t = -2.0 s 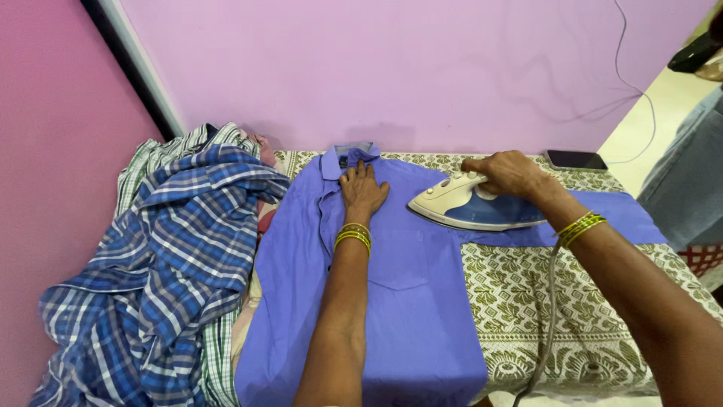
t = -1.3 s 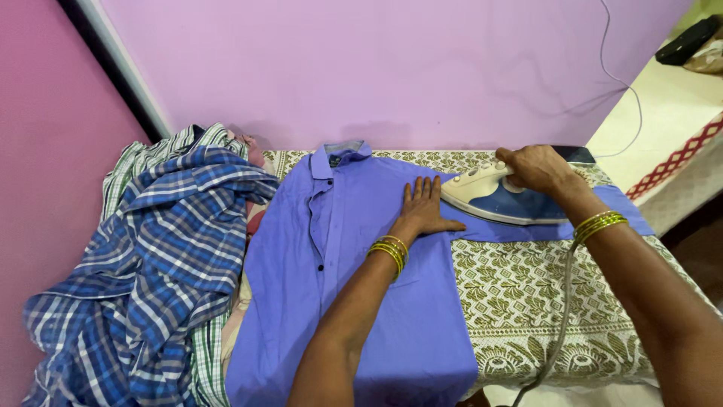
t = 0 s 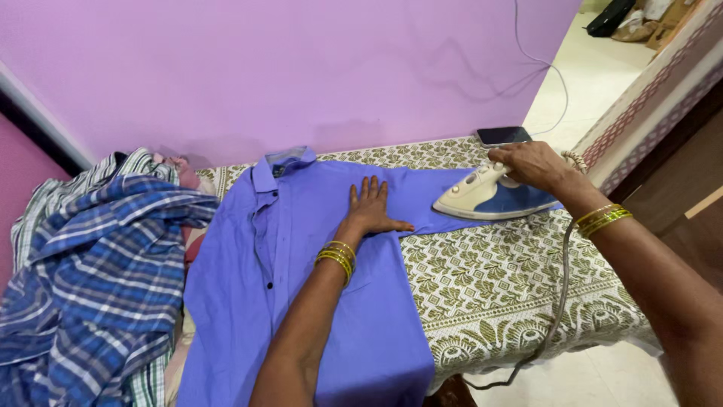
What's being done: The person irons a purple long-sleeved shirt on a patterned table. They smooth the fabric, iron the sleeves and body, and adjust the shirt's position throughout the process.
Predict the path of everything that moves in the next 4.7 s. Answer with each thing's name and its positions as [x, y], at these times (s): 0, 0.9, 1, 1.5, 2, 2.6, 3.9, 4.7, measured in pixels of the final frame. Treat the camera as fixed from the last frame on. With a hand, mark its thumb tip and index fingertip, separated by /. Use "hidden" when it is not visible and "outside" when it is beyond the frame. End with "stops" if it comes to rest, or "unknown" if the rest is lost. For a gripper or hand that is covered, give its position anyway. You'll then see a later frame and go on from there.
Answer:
white and blue steam iron: [499, 194] [571, 187] [579, 188] [623, 213] [677, 209] [661, 225] [609, 248] [609, 248]
purple long-sleeved shirt: [307, 283] [307, 283] [307, 283] [307, 283] [307, 283] [307, 283] [307, 283] [328, 302]
left hand: [411, 230]/[381, 180] [409, 230]/[381, 181] [409, 229]/[381, 181] [412, 229]/[383, 181] [411, 229]/[383, 181] [412, 232]/[384, 184] outside/[388, 396] outside
right hand: [506, 169]/[489, 156] [588, 158]/[580, 146] [591, 157]/[587, 150] [637, 183]/[632, 165] [710, 198]/[721, 195] [679, 236]/[720, 227] [437, 391]/[434, 363] [486, 385]/[479, 376]

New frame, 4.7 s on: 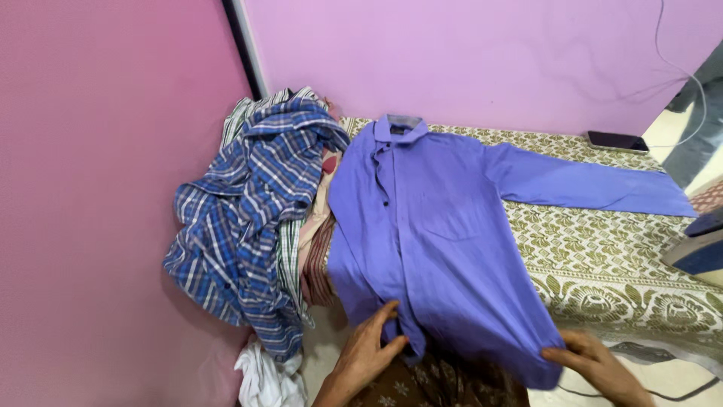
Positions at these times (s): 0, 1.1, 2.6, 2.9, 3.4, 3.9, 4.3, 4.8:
purple long-sleeved shirt: [427, 235] [438, 243] [496, 222] [449, 225] [457, 230] [493, 248] [498, 242] [503, 243]
left hand: [405, 338]/[392, 299] [406, 143]/[398, 126] [380, 230]/[375, 230] [345, 184]/[343, 182] [425, 315]/[403, 298] [432, 328]/[432, 326] [412, 278]/[398, 266] [396, 279]/[393, 261]
right hand: [546, 353]/[541, 349] [503, 178]/[518, 169] [445, 316]/[443, 277] [453, 321]/[456, 299] [537, 261]/[552, 271] [611, 281]/[612, 284] [454, 284]/[464, 278] [441, 279]/[440, 263]

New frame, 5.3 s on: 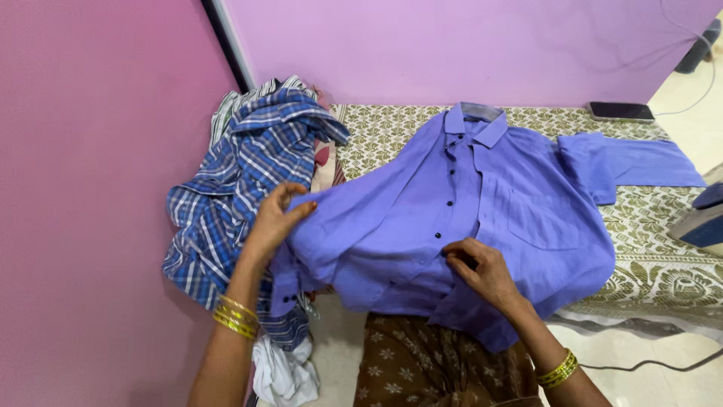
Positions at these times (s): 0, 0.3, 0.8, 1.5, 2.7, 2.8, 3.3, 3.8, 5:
purple long-sleeved shirt: [480, 220] [473, 221] [461, 222] [465, 218] [481, 222] [477, 208] [476, 208] [476, 218] [472, 220]
left hand: [308, 207]/[305, 194] [282, 155]/[274, 145] [401, 272]/[402, 252] [435, 287]/[437, 270] [322, 305]/[319, 300] [305, 300]/[303, 302] [315, 48]/[319, 41] [380, 115]/[343, 94] [326, 65]/[314, 53]
right hand: [450, 260]/[448, 249] [449, 262]/[447, 251] [464, 206]/[458, 204] [476, 105]/[480, 106] [451, 338]/[441, 325] [456, 320]/[446, 310] [469, 244]/[470, 226] [475, 243]/[476, 225] [478, 247]/[474, 231]

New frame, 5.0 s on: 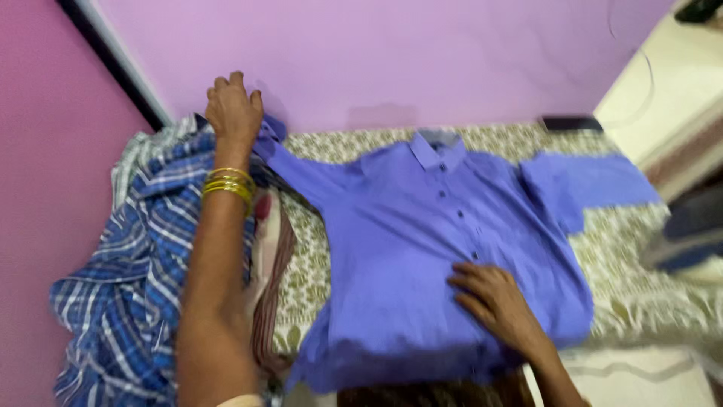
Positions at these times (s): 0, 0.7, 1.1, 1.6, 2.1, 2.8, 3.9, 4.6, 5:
purple long-sleeved shirt: [446, 258] [443, 269] [453, 270] [479, 276] [463, 254] [469, 244] [470, 250] [480, 260] [475, 255]
left hand: [258, 95]/[241, 81] [340, 385]/[288, 365] [383, 406]/[379, 376] [369, 358]/[357, 355] [387, 237]/[373, 208] [212, 70]/[212, 76] [343, 234]/[331, 199] [333, 239]/[326, 233] [313, 206]/[299, 182]
right hand: [458, 300]/[452, 281] [524, 368]/[532, 346] [564, 370]/[560, 345] [640, 338]/[646, 319] [425, 201]/[420, 172] [456, 202]/[452, 176] [381, 188]/[374, 163] [624, 268]/[642, 234] [605, 239]/[619, 217]

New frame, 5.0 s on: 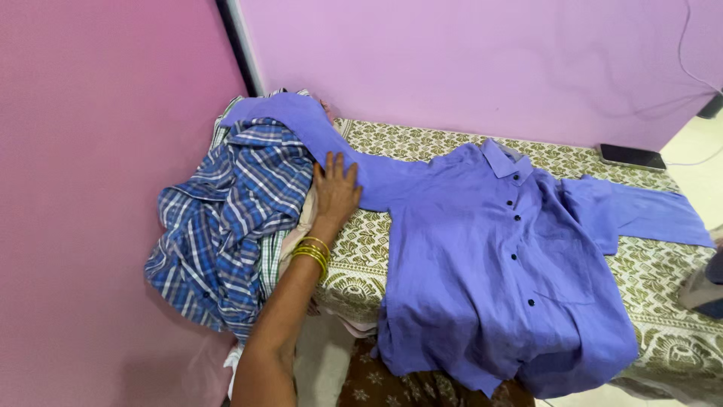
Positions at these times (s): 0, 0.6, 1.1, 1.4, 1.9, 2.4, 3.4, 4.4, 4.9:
white and blue steam iron: [706, 285] [675, 253] [413, 183] [392, 175] [461, 232] [463, 218] [445, 223] [458, 249] [503, 253]
purple long-sleeved shirt: [503, 262] [503, 262] [503, 262] [503, 262] [503, 262] [503, 262] [503, 262] [496, 272] [491, 272]
left hand: [361, 188]/[354, 165] [348, 195]/[335, 169] [341, 189]/[313, 156] [342, 193]/[316, 159] [342, 198]/[329, 169] [343, 195]/[333, 177] [340, 194]/[330, 176] [405, 340]/[405, 322] [372, 296]/[367, 291]
right hand: [620, 263]/[639, 247] [601, 221]/[628, 212] [407, 166]/[422, 147] [389, 161]/[400, 144] [454, 204]/[481, 197] [453, 182]/[476, 180] [432, 193]/[455, 189] [440, 215]/[465, 207] [484, 208]/[516, 212]

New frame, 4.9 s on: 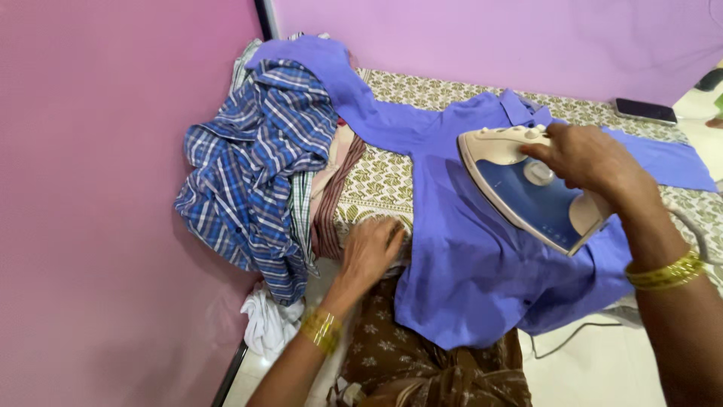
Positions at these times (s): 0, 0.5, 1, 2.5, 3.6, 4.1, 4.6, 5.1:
white and blue steam iron: [533, 190] [489, 229] [459, 192] [594, 206] outside stops
purple long-sleeved shirt: [514, 220] [514, 220] [514, 220] [514, 220] [514, 220] [497, 218] [508, 192] [506, 196]
left hand: [399, 234]/[392, 231] [419, 245]/[416, 226] [416, 241]/[411, 222] [437, 161]/[431, 140] [445, 158]/[440, 137] [450, 119]/[437, 115] [437, 87]/[439, 77] [438, 65]/[441, 63]
right hand: [518, 147]/[546, 155] [474, 190]/[499, 186] [448, 155]/[471, 156] [620, 180]/[632, 190] outside [571, 124]/[561, 113] [591, 91]/[596, 85] [575, 88]/[575, 85]

